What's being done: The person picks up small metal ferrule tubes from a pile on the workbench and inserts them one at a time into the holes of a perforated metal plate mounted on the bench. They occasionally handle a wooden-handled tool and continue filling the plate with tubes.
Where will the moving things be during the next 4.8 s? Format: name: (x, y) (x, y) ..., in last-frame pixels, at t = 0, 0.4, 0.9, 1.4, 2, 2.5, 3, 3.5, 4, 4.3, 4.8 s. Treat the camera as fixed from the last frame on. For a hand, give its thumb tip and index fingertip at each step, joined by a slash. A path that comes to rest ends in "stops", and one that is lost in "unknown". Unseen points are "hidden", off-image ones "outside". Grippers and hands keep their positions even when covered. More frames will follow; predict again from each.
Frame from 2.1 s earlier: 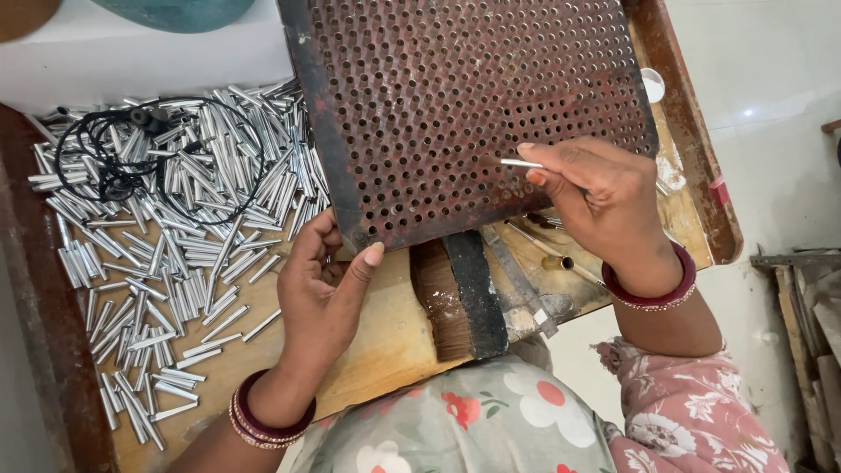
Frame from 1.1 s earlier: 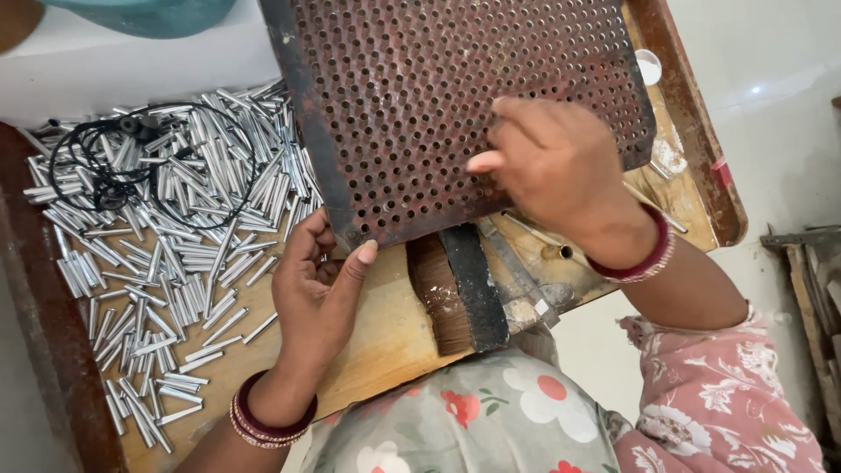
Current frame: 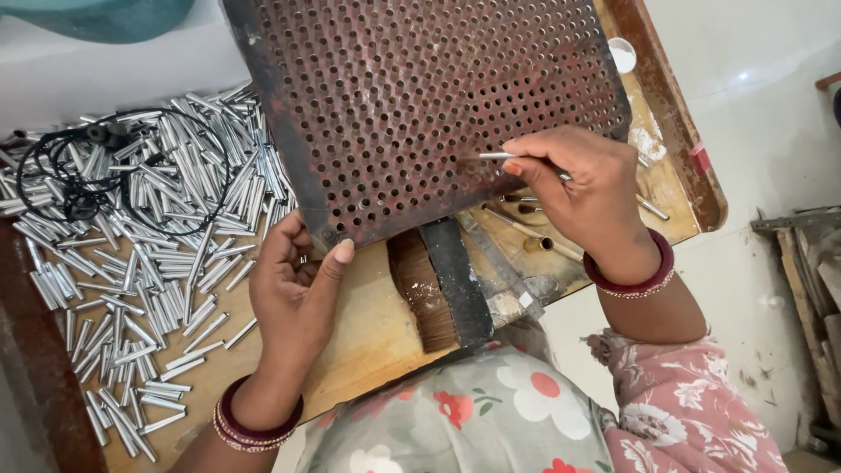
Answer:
silver ferrule with bristles: (491, 156) (475, 158) hidden hidden hidden hidden hidden hidden hidden hidden hidden
silver ferrule with bristles: hidden hidden (549, 205) (561, 210) (491, 156) hidden hidden hidden hidden hidden hidden
silver ferrule with bristles: hidden hidden (529, 196) (529, 196) (529, 196) (529, 196) (529, 196) (548, 209) (506, 149) hidden hidden
right hand: (511, 158)/(514, 146) (487, 154)/(506, 147) (544, 161)/(555, 155) (568, 219)/(572, 210) (505, 148)/(522, 138) (472, 147)/(513, 147) (563, 189)/(576, 187) (562, 216)/(565, 208) (524, 146)/(536, 138) (467, 140)/(512, 129) (537, 214)/(502, 191)

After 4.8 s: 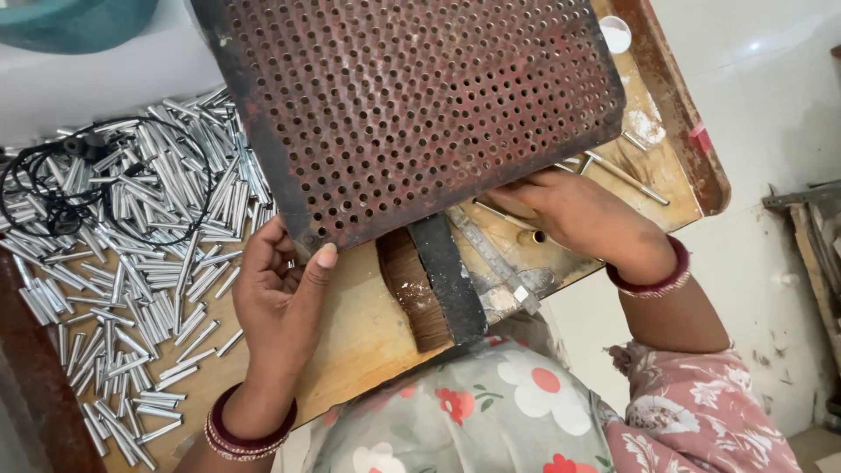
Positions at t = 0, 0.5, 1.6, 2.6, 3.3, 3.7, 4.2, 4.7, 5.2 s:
silver ferrule with bristles: hidden hidden hidden hidden hidden (580, 173) (559, 178) (476, 182) hidden
right hand: (529, 208)/(492, 187) (540, 198)/(541, 186) (431, 171)/(482, 164) (511, 176)/(524, 164) (449, 164)/(487, 135) (599, 170)/(597, 160) (586, 171)/(593, 162) (483, 185)/(499, 164) (507, 154)/(527, 140)

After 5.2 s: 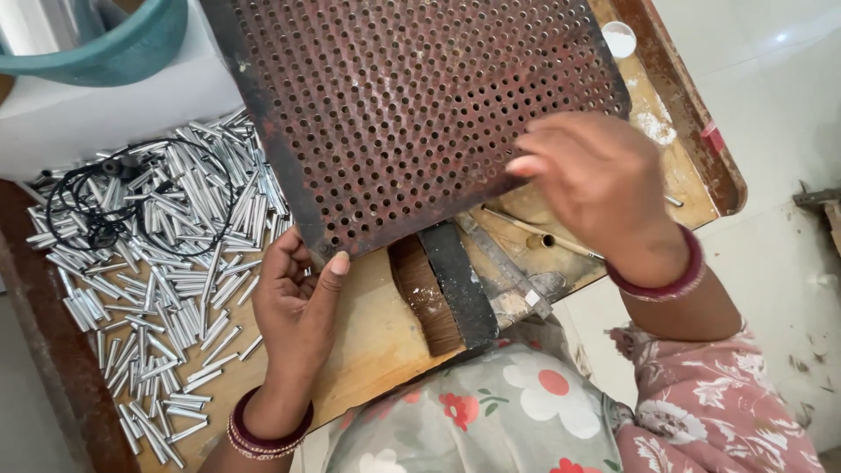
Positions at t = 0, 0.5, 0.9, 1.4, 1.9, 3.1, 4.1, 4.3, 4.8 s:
silver ferrule with bristles: hidden hidden (561, 220) (492, 184) hidden hidden hidden hidden hidden
silver ferrule with bristles: hidden hidden hidden hidden hidden (533, 204) (533, 204) (536, 207) (512, 180)
right hand: (508, 164)/(529, 150) (551, 180)/(554, 172) (583, 220)/(587, 213) (496, 188)/(512, 170) (544, 192)/(558, 183) (587, 201)/(592, 189) (559, 216)/(563, 204) (552, 211)/(556, 204) (521, 179)/(535, 166)

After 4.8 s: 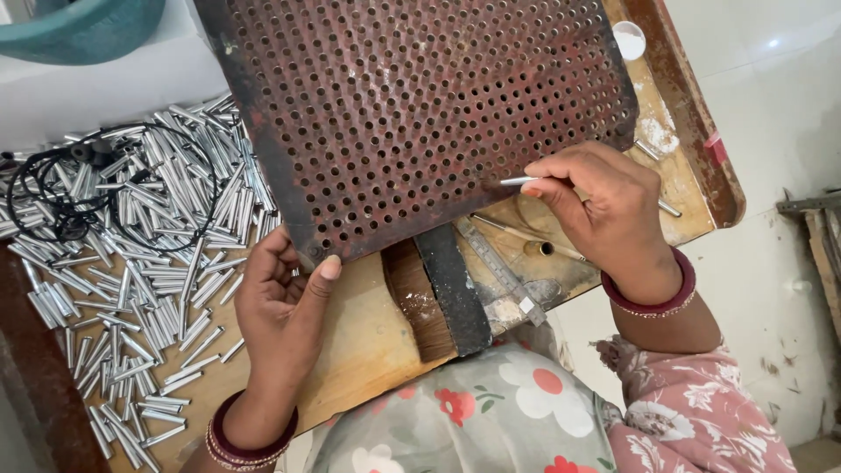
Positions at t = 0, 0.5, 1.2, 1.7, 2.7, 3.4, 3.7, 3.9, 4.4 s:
perforated reddish metal plate: (423, 89) (408, 93) (422, 89) (417, 89) (406, 86) (408, 85) (404, 80) (404, 83) (401, 86)
silver ferrule with bristles: hidden hidden (572, 198) (593, 187) hidden hidden hidden hidden hidden
silver ferrule with bristles: hidden hidden (560, 200) (560, 200) (560, 200) (564, 202) (521, 86) (505, 84) hidden
right hand: (524, 180)/(538, 168) (572, 143)/(577, 140) (582, 205)/(592, 198) (593, 206)/(601, 197) (488, 78)/(534, 81) (578, 208)/(581, 200) (531, 85)/(542, 76) (517, 77)/(530, 69) (531, 76)/(553, 62)

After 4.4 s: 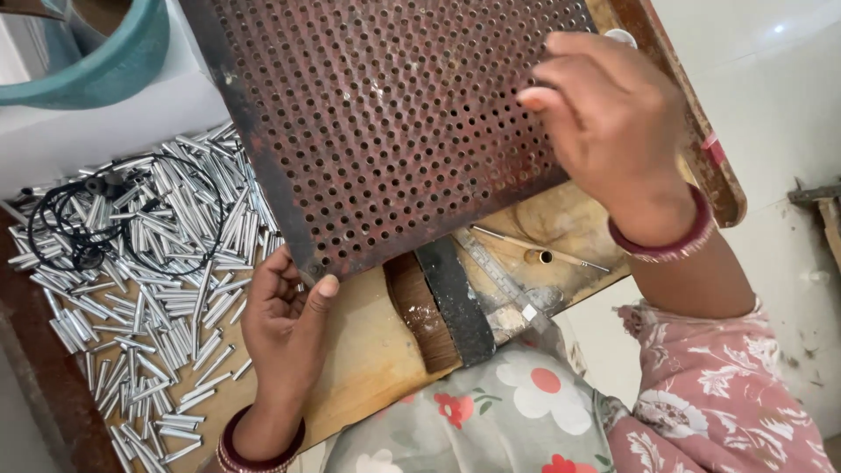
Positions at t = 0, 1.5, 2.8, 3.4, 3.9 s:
perforated reddish metal plate: (401, 102) (492, 156) (421, 91) (420, 92) (496, 152)
left hand: (334, 280)/(307, 244) (346, 288)/(314, 249) (340, 274)/(316, 246) (339, 275)/(316, 249) (343, 266)/(325, 247)
right hand: (528, 92)/(549, 76) (569, 231)/(564, 223) (524, 95)/(526, 83) (544, 142)/(498, 115) (645, 230)/(664, 201)

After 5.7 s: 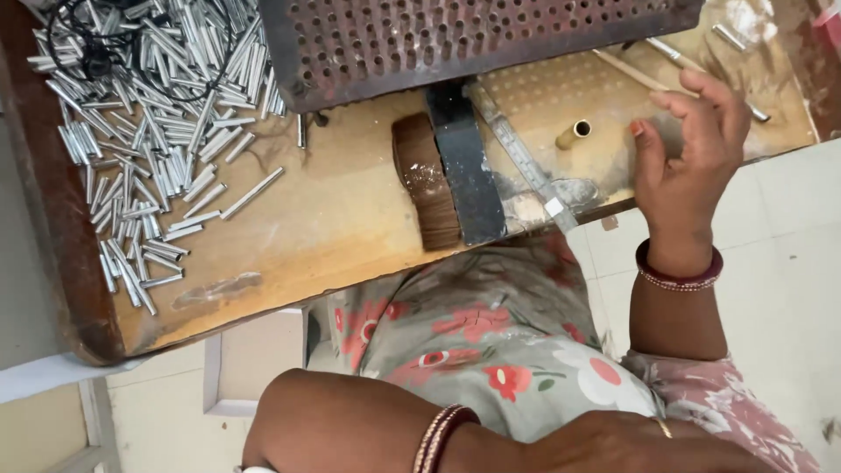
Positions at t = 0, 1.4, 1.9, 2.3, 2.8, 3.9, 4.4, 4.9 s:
thin wooden-handled tool: (650, 81) (661, 97) stops
tuft of brown bristles: hidden hidden (437, 249) (437, 256) (432, 239) (492, 266) (589, 130) (587, 128)
left hand: outside/(704, 467) (351, 263)/(356, 172) (309, 294)/(338, 187) (342, 271)/(302, 209) (431, 250)/(421, 223) (466, 265)/(467, 278) (579, 152)/(592, 39) (563, 149)/(594, 41)
right hand: (642, 123)/(660, 110) (433, 261)/(428, 201) (436, 251)/(445, 232) (443, 242)/(444, 236) (444, 226)/(460, 225) (522, 263)/(531, 247) (606, 121)/(607, 127) (574, 165)/(598, 97)

